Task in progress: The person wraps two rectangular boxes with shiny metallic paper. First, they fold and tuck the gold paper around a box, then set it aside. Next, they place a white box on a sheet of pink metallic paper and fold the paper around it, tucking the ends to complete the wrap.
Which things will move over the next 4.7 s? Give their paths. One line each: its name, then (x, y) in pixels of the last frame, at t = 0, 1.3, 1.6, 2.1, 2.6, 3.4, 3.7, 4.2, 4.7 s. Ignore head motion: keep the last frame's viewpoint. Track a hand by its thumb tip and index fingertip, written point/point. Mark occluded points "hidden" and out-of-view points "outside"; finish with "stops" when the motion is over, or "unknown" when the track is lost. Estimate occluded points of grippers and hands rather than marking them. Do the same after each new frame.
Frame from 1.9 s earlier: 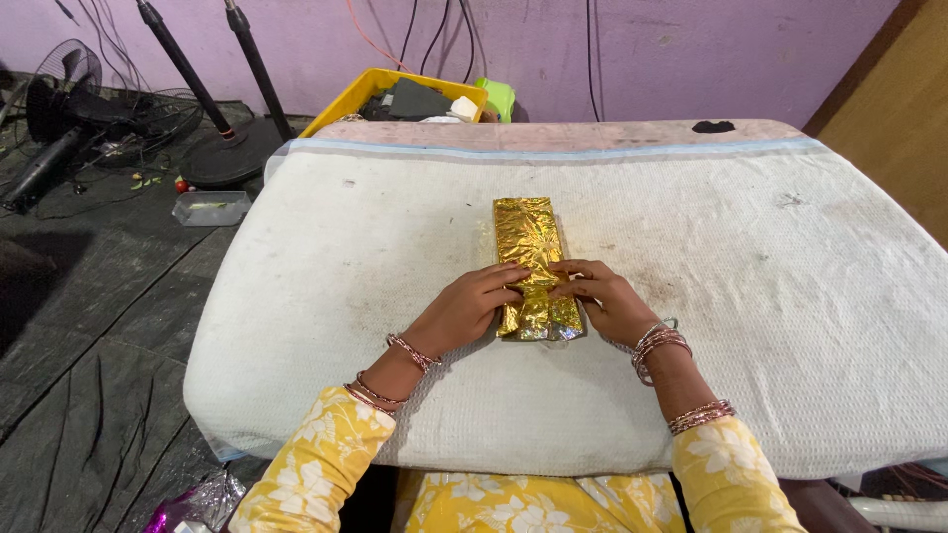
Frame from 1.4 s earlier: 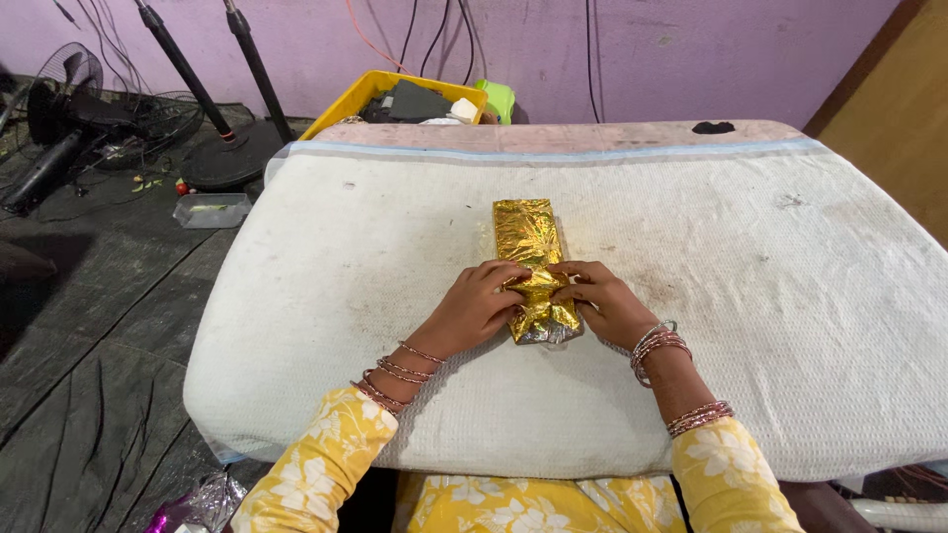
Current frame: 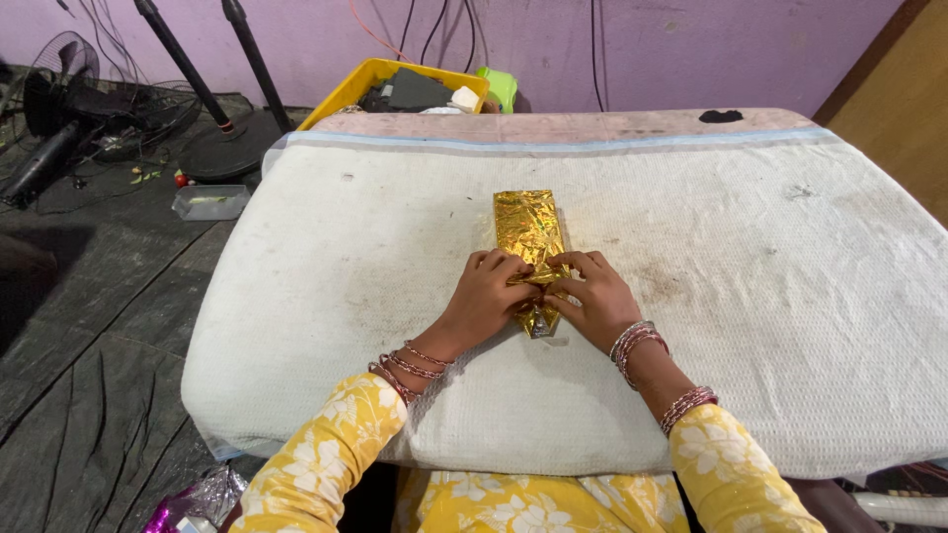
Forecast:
left hand: (528, 302)/(533, 293) (521, 298)/(528, 288) (521, 299)/(528, 289) (521, 298)/(529, 285) (529, 306)/(527, 295) (528, 299)/(525, 290) (525, 295)/(527, 281) stops
right hand: (550, 299)/(553, 288) (558, 315)/(556, 297) (557, 315)/(553, 304) (545, 311)/(544, 299) (544, 305)/(543, 294) (553, 300)/(552, 283) (553, 301)/(550, 289) (544, 351)/(550, 322) (551, 308)/(539, 306)

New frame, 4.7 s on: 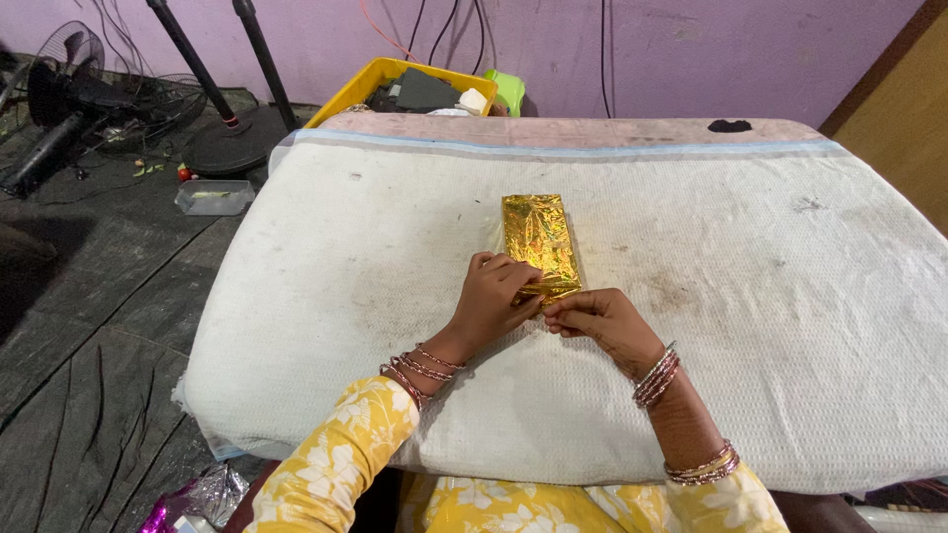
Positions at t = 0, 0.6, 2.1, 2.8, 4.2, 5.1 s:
right hand: (561, 315)/(550, 312) (554, 288)/(546, 277) (566, 300)/(556, 288) (558, 279)/(550, 267) (543, 263)/(543, 256) (561, 246)/(584, 220)

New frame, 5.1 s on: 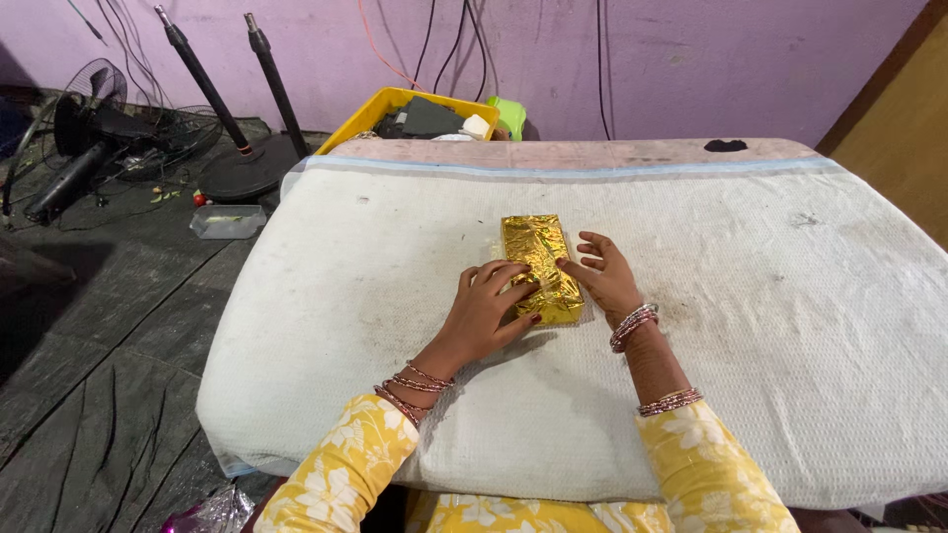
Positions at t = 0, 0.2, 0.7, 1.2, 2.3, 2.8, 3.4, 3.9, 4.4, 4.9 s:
gold foil-wrapped box: (541, 269) (541, 268) (542, 267) (542, 265) (536, 271) (534, 265) (506, 251) (516, 288) (558, 244) (564, 227)
left hand: (535, 319)/(532, 288) (540, 320)/(537, 291) (537, 321)/(538, 291) (538, 322)/(539, 295) (517, 293)/(509, 269) (491, 267)/(495, 262) (471, 256)/(492, 251) (478, 256)/(508, 266) (532, 310)/(525, 271) (511, 293)/(489, 250)
right hand: (561, 263)/(583, 238) (548, 277)/(572, 243) (545, 274)/(580, 253) (551, 282)/(570, 248) (551, 272)/(571, 250) (569, 252)/(557, 251) (552, 267)/(556, 224) (532, 278)/(526, 276) (584, 236)/(585, 219) (584, 242)/(597, 213)

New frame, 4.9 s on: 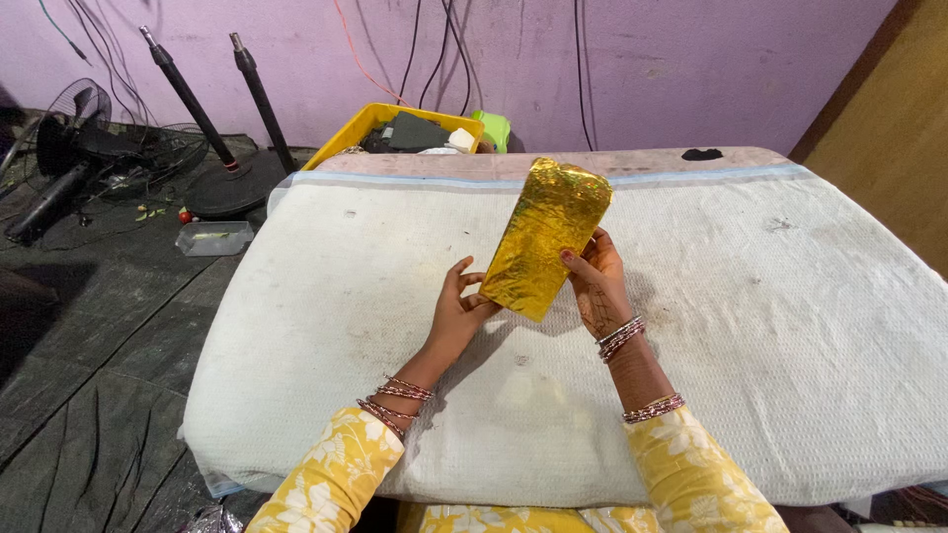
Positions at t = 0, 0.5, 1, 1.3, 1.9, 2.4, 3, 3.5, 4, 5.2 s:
gold foil-wrapped box: (545, 237) (530, 241) (553, 236) (561, 236) (727, 243) (830, 307) stops
white Vivo phone box: hidden outside outside hidden hidden hidden hidden hidden hidden (19, 527)
pink and silver metallic paper sheet: (212, 521) (212, 521) (212, 521) (212, 521) (212, 521) (212, 521) (212, 521) (212, 521) (212, 521) (95, 511)
left hand: (497, 303)/(475, 260) (476, 282)/(483, 282) (492, 298)/(498, 283) (490, 292)/(492, 278) (482, 289)/(484, 275) (478, 285)/(478, 270) (471, 287)/(468, 270) (123, 500)/(85, 480) outside (90, 491)/(25, 457)
right hand: (566, 250)/(578, 222) (549, 268)/(562, 230) (545, 280)/(550, 255) (565, 257)/(569, 244) (761, 248)/(746, 243) (945, 297)/outside (730, 305)/(747, 284) (707, 297)/(722, 275) (701, 290)/(723, 273) unknown

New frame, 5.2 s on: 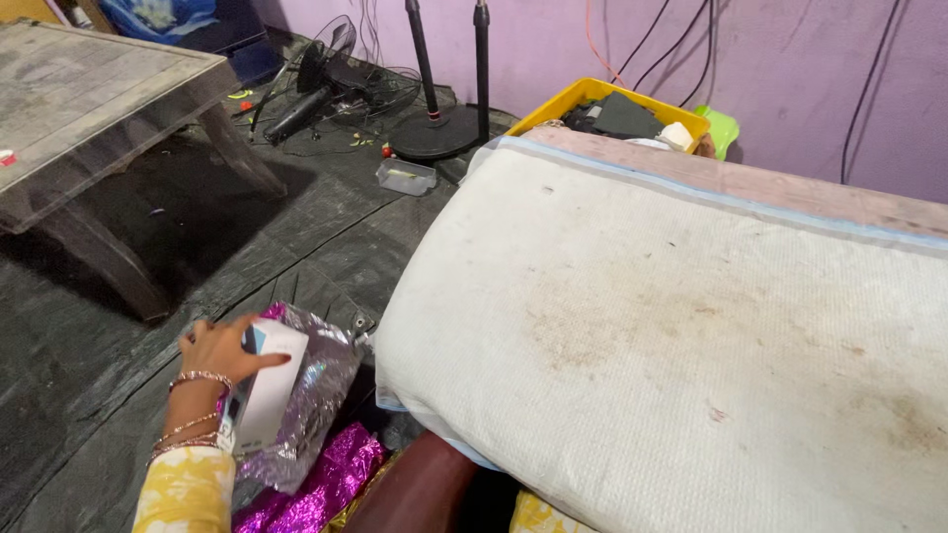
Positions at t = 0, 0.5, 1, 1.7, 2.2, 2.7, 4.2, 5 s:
white Vivo phone box: (267, 385) (297, 260) (531, 232) outside (714, 151) (681, 274) (659, 363) (674, 335)
pink and silver metallic paper sheet: (308, 392) (283, 169) (386, 228) outside (874, 220) (846, 332) (776, 468) (841, 447)
left hand: (293, 363)/(261, 317) (323, 260)/(292, 171) (573, 253)/(597, 119) outside (643, 48)/(719, 36) (655, 184)/(687, 196) (682, 289)/(673, 318) (667, 342)/(635, 300)

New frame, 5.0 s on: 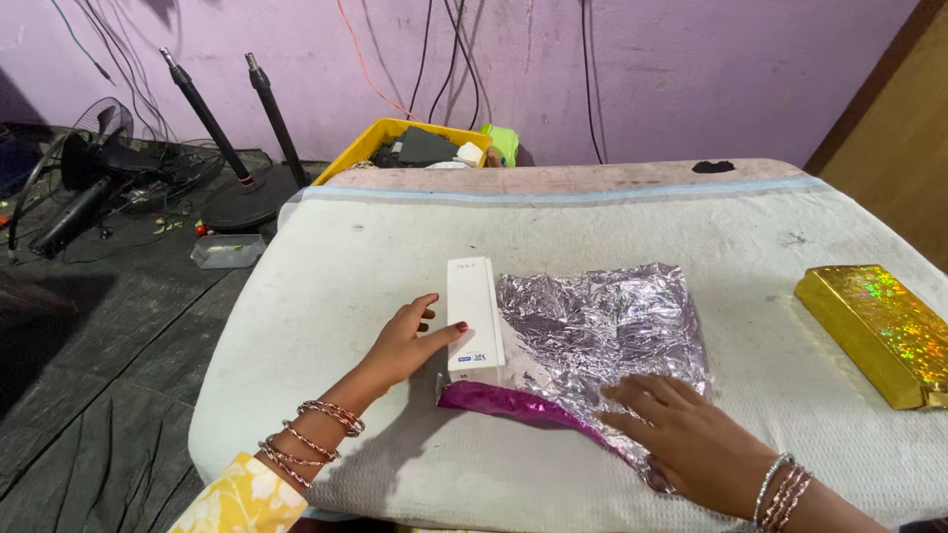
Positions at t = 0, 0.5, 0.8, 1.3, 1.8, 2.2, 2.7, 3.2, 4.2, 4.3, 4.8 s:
white Vivo phone box: (474, 317) (497, 326) (532, 330) (530, 333) (530, 330) (529, 330) (528, 332) (530, 329) (516, 342) (519, 338) (532, 354)
pink and silver metallic paper sheet: (585, 355) (581, 377) (589, 373) (579, 374) (578, 384) (572, 382) (574, 377) (568, 363) (567, 373) stops
left hand: (460, 325)/(436, 299) (498, 322)/(484, 298) (479, 315)/(468, 300) (471, 383)/(435, 377) (458, 415)/(453, 365) (461, 376)/(456, 345) (474, 364)/(472, 328) (459, 369)/(455, 335) (451, 379)/(446, 343) (454, 379)/(447, 346) (452, 409)/(443, 350)
right hand: (652, 450)/(596, 403) (679, 449)/(618, 434) (679, 443)/(627, 430) (565, 459)/(544, 380) (590, 521)/(560, 464) (538, 407)/(540, 342) (546, 391)/(527, 359) (563, 420)/(506, 315) (491, 399)/(512, 334) (484, 389)/(519, 327) (589, 392)/(531, 318)

